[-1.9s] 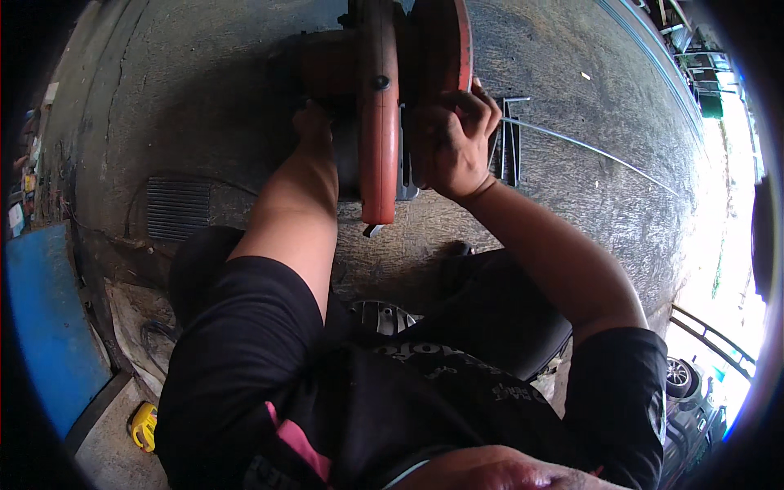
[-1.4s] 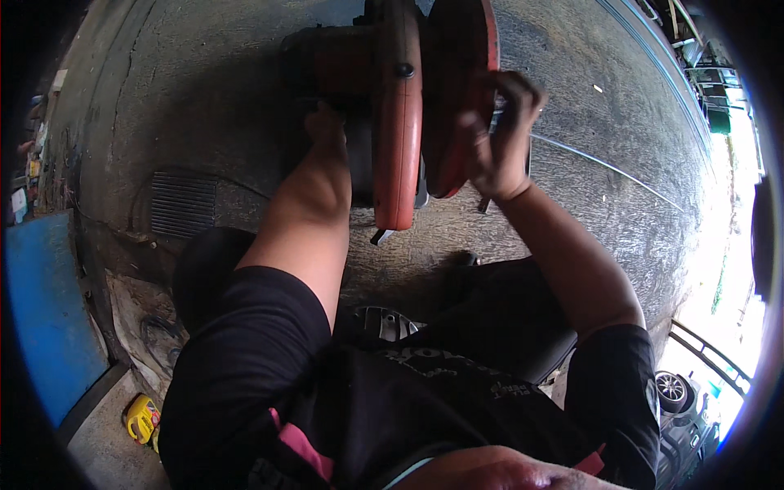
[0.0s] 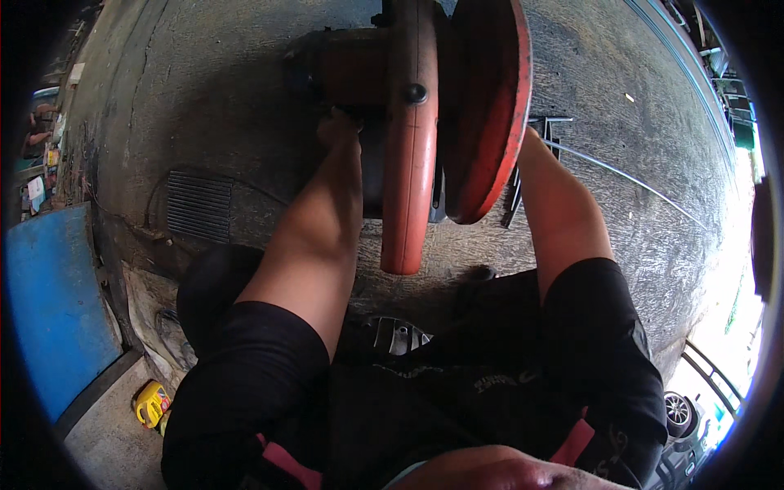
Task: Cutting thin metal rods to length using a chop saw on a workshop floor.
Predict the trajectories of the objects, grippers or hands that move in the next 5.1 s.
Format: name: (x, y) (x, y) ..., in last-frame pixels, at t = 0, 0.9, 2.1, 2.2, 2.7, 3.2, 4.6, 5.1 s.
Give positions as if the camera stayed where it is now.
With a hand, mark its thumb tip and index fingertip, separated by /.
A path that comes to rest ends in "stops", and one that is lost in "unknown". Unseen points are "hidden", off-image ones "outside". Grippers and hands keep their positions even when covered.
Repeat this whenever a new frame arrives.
red chop saw: (423, 92) (423, 92) (423, 92) (423, 92) (425, 96) (423, 97) (433, 98) (437, 99)
long thin metal rod: (600, 163) (601, 162) (618, 179) stops
left hand: (340, 106)/(347, 116) (337, 105)/(340, 114) (344, 107)/(349, 116) (347, 109)/(350, 119) (345, 106)/(350, 111) (346, 106)/(350, 111) (319, 111)/(325, 111) (256, 127)/(266, 127)
right hand: (497, 102)/(493, 108) (499, 97)/(502, 104) outside outside (494, 38)/outside (495, 40)/(490, 10) (514, 33)/(513, 19) (509, 44)/(513, 18)

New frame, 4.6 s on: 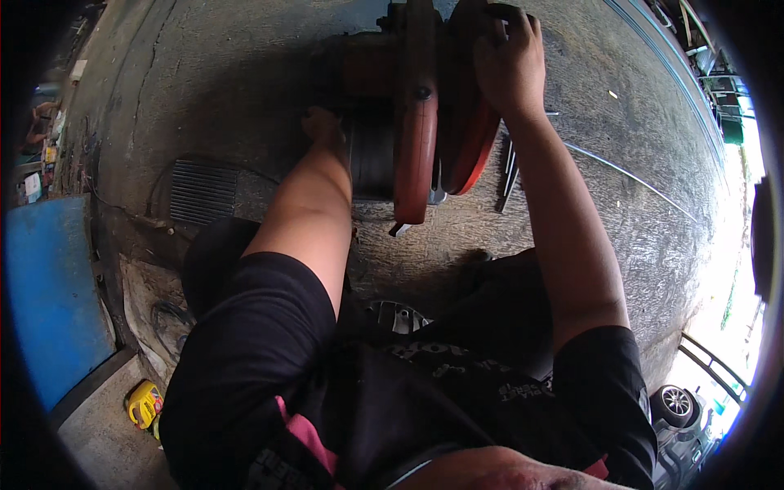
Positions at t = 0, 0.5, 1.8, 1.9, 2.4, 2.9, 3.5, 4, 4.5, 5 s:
red chop saw: (423, 83) (426, 84) (374, 76) (374, 76) (374, 76) (374, 76) (386, 52) (398, 11) (423, 31) (423, 31)
short dark metal rod: hidden (283, 144) (90, 242) (136, 201) (199, 147) (211, 152) (234, 210) (234, 210) hidden hidden
left hand: (311, 105)/(316, 106) (253, 119)/(261, 120) (250, 78)/(241, 73) (278, 92)/(272, 87) (284, 122)/(270, 115) (302, 128)/(290, 131) (362, 169)/(361, 176) (399, 185)/(412, 187) (380, 186)/(392, 189) (344, 199)/(359, 195)
right hand: (493, 20)/(492, 10) (489, 29)/(492, 9) (277, 129)/(292, 134) (295, 155)/(305, 152) (314, 201)/(320, 195) (324, 224)/(319, 207) (404, 43)/(409, 6) outside (487, 155)/(493, 143) (444, 186)/(446, 170)

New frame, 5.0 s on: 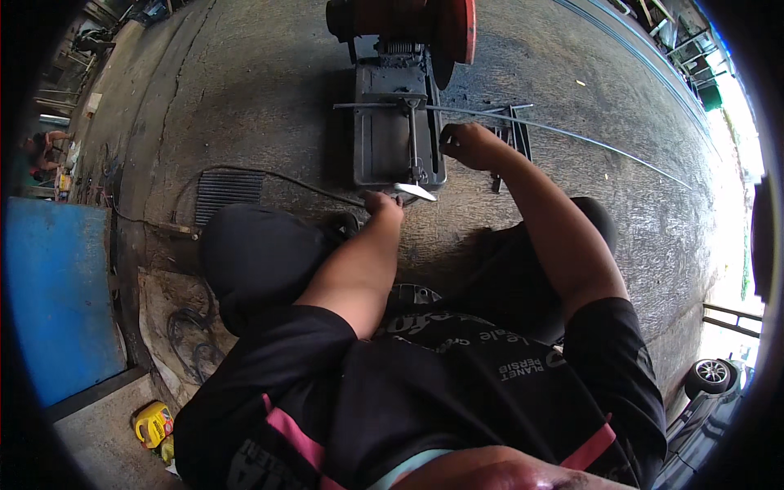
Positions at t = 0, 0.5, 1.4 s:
left hand: (365, 195)/(377, 193) (372, 191)/(380, 195) (405, 188)/(430, 201)

